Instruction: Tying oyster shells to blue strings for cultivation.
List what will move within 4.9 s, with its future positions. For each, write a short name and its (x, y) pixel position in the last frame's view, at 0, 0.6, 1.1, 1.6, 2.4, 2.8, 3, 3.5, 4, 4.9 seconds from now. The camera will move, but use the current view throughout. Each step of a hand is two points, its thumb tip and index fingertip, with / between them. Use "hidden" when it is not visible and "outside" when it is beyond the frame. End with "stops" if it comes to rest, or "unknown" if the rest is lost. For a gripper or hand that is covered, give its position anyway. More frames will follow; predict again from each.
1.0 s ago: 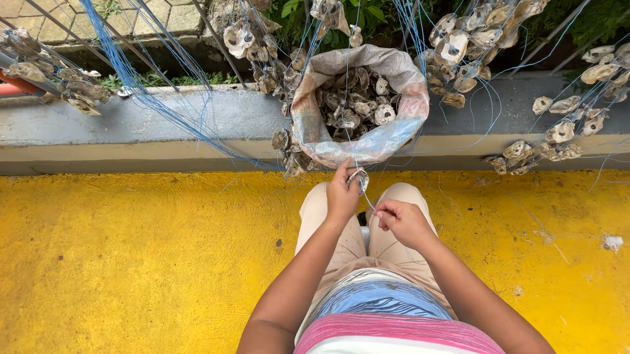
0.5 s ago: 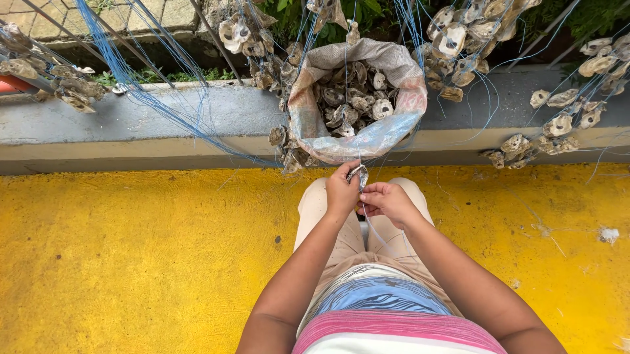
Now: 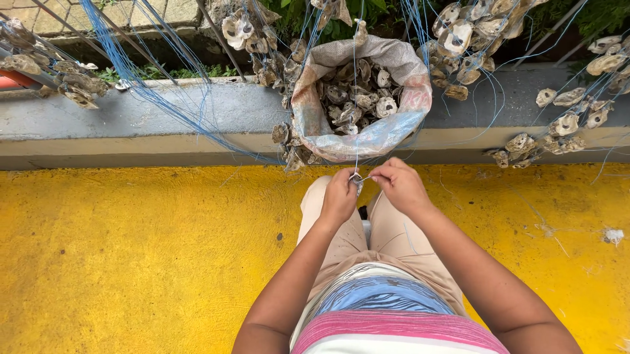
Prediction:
grey oyster shell: (356, 182) (364, 189) (370, 187) (369, 193) (369, 187) (359, 185) (370, 180) (361, 194) (351, 195) (352, 179)
blue string with tied oyster shells: (356, 120) (371, 122) (375, 122) (364, 124) (352, 123) (353, 120) (346, 120) (353, 124) (352, 123) (347, 118)
left hand: (353, 179)/(355, 169) (365, 175)/(376, 175) (370, 174)/(375, 173) (370, 181)/(371, 174) (372, 171)/(378, 161) (355, 167)/(365, 163) (349, 166)/(358, 166) (356, 170)/(360, 177) (347, 167)/(350, 173) (342, 157)/(348, 163)
right hand: (374, 178)/(372, 174) (376, 159)/(379, 155) (379, 163)/(389, 155) (376, 175)/(376, 168) (405, 165)/(406, 165) (404, 155)/(402, 158) (411, 150)/(407, 152) (385, 164)/(384, 169) (409, 167)/(395, 150) (364, 189)/(364, 170)

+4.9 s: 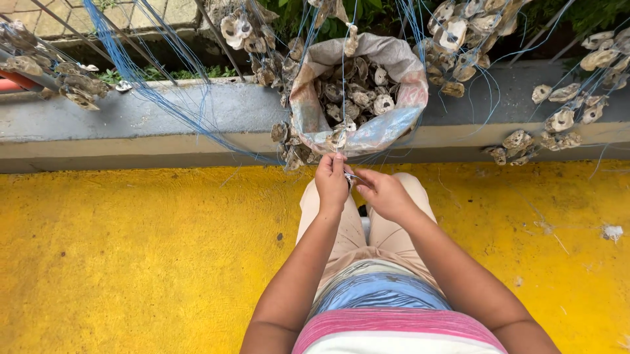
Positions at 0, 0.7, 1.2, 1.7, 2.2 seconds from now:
grey oyster shell: (349, 179) (347, 167) (343, 190) (363, 222) (372, 227)
blue string with tied oyster shells: (344, 120) (329, 119) (345, 122) (365, 129) (368, 126)
left hand: (339, 158)/(346, 164) (325, 147)/(332, 149) (333, 160)/(337, 164) (359, 173)/(361, 175) (369, 166)/(374, 171)
right hand: (361, 188)/(361, 170) (370, 180)/(368, 178) (361, 200)/(362, 199) (355, 204)/(352, 209) (360, 215)/(358, 224)

